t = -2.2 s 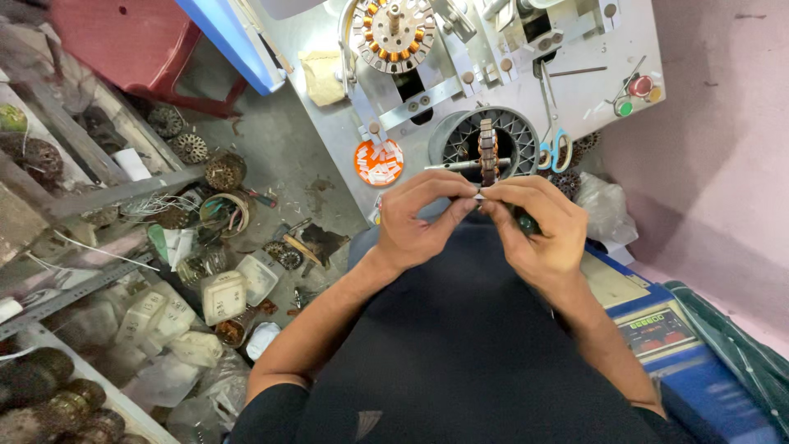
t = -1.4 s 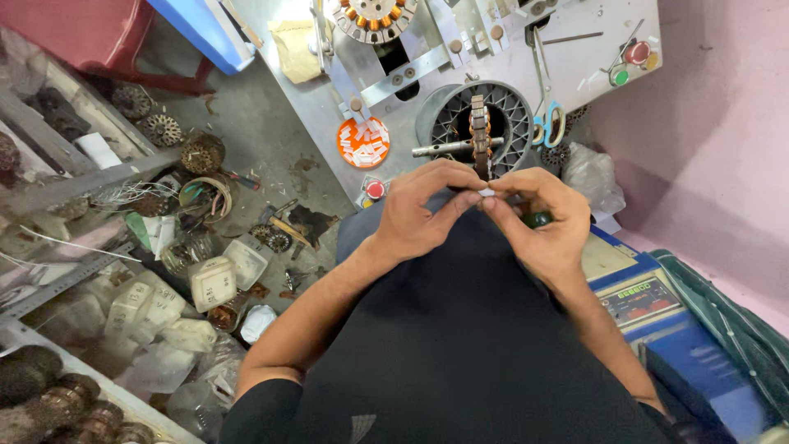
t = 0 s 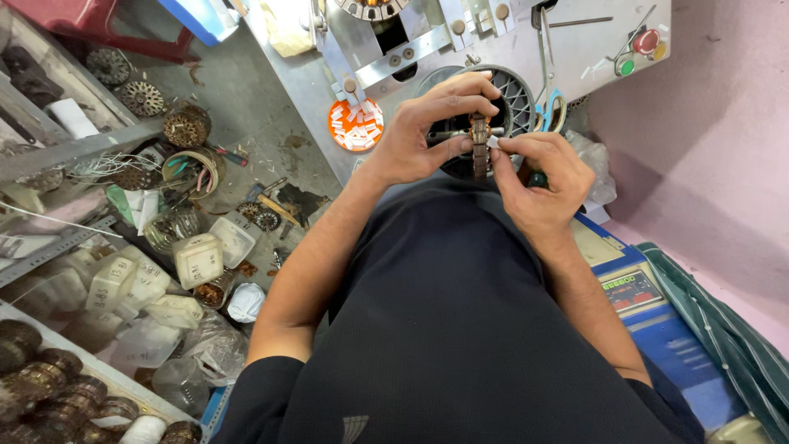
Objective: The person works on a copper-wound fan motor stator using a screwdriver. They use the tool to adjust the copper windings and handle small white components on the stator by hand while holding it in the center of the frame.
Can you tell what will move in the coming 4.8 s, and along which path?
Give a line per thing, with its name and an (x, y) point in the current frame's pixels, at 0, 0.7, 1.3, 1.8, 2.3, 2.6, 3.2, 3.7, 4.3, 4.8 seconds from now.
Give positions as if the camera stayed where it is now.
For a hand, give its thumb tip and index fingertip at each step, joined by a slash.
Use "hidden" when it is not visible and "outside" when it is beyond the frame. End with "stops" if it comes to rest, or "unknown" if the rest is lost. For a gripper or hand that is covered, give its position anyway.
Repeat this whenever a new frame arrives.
copper-wound stator with shaft: (480, 139) (479, 145) (475, 148) (472, 140) (492, 134) (489, 145) (486, 143) (482, 136) (483, 123) (478, 127)
green-handled screwdriver: (538, 180) (540, 145) (543, 118) (542, 139) (579, 170) (528, 198) (547, 160) (550, 113) (595, 137) (592, 113)
left hand: (477, 147)/(489, 113) (474, 139)/(489, 110) (471, 160)/(486, 115) (477, 183)/(483, 102) (495, 173)/(507, 97) (482, 158)/(504, 117) (476, 147)/(501, 116) (472, 143)/(492, 113) (464, 133)/(475, 94) (359, 138)/(353, 127)
right hand: (497, 147)/(507, 142) (498, 147)/(496, 131) (497, 145)/(503, 130) (518, 139)/(531, 100) (547, 162)/(636, 164) (515, 181)/(564, 218) (525, 155)/(579, 148) (522, 114)/(574, 84) (569, 124)/(644, 137) (562, 110)/(634, 91)

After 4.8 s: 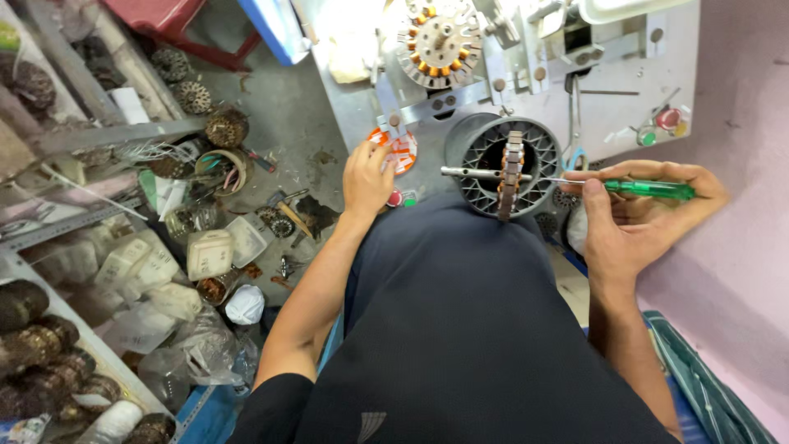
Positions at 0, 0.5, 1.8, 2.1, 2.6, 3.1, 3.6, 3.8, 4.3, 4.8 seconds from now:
copper-wound stator with shaft: (510, 174) (510, 174) (510, 174) (510, 174) (513, 187) (511, 191) (509, 192) stops
green-handled screwdriver: (619, 186) (630, 203) (542, 228) (543, 244) (554, 236) (550, 236) (539, 230) (543, 225) (568, 208) (560, 187)
small white insulation piece: hidden (398, 158) (501, 216) (506, 227) (527, 202) (524, 198) (519, 200) (519, 200) (520, 201) hidden
left hand: (393, 162)/(390, 150) (397, 158)/(392, 153) (495, 223)/(494, 207) (496, 230)/(497, 218) (501, 197)/(530, 157) (504, 202)/(527, 168) (504, 193)/(526, 170) (503, 194)/(524, 170) (501, 201)/(528, 168) (497, 206)/(524, 169)
right hand: (592, 177)/(660, 175) (614, 183)/(656, 171) (510, 216)/(514, 211) (508, 231)/(518, 223) (530, 208)/(541, 203) (527, 205)/(539, 202) (521, 206)/(527, 198) (522, 205)/(527, 197) (528, 208)/(530, 196) (520, 205)/(529, 195)

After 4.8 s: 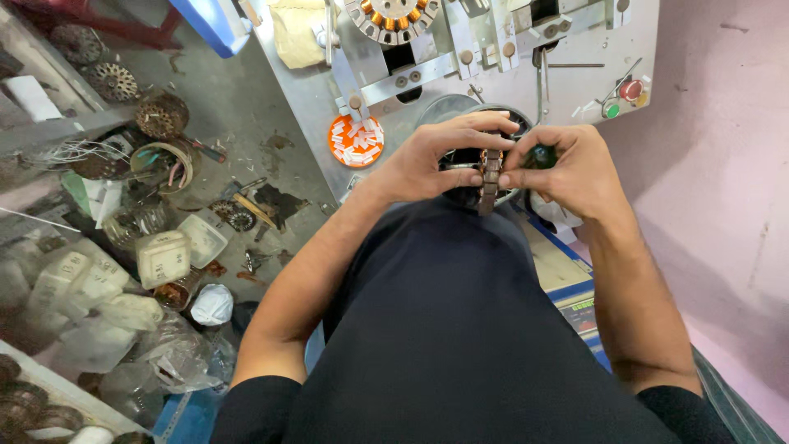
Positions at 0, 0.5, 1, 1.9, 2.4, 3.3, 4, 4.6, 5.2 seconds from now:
copper-wound stator with shaft: (491, 174) (478, 162) (489, 159) (503, 129) (494, 149) (494, 162) (493, 168) (492, 172) (498, 183)
green-handled screwdriver: (542, 158) (553, 169) (545, 180) (546, 164) (527, 182) (550, 185) (528, 189) (521, 199) (534, 236)
small white insulation piece: hidden hidden hidden hidden hidden hidden hidden (490, 182) (502, 202)
left hand: (484, 185)/(509, 144) (476, 175)/(496, 136) (477, 169)/(487, 134) (495, 185)/(487, 149) (486, 195)/(479, 161) (485, 203)/(483, 167) (484, 208)/(479, 176) (479, 213)/(475, 179) (474, 194)/(505, 148)
right hand: (504, 181)/(512, 169) (507, 176)/(512, 161) (499, 188)/(508, 174) (505, 165)/(512, 158) (500, 169)/(513, 162) (512, 172)/(545, 156) (503, 171)/(535, 157) (493, 183)/(500, 181) (509, 207)/(516, 200)

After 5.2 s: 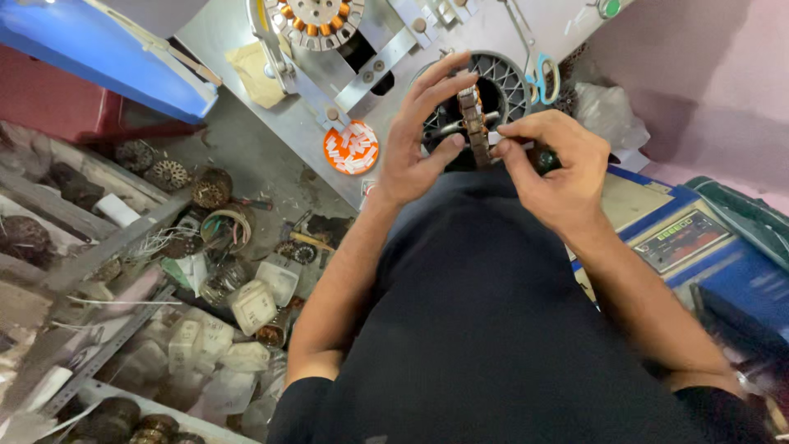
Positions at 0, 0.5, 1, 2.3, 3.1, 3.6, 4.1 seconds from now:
copper-wound stator with shaft: (473, 121) (472, 126) (467, 127) (463, 132) stops
green-handled screwdriver: (544, 160) (536, 161) (520, 160) (526, 124) (512, 114) (515, 113) (516, 124)
small white insulation piece: (494, 138) (489, 131) (479, 133) hidden hidden hidden hidden
left hand: (462, 142)/(470, 81) (465, 144)/(478, 104) (459, 134)/(474, 106) (457, 137)/(467, 99) stops
right hand: (506, 140)/(508, 130) (497, 135)/(503, 127) (486, 139)/(491, 135) (487, 128)/(474, 119) (492, 130)/(480, 118) (491, 128)/(484, 114) (490, 130)/(485, 121)

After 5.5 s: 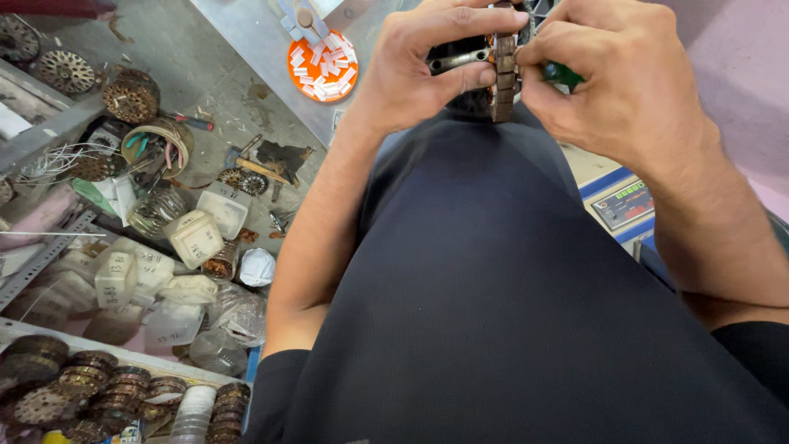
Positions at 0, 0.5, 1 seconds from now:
green-handled screwdriver: (562, 75) (567, 77) (598, 61)

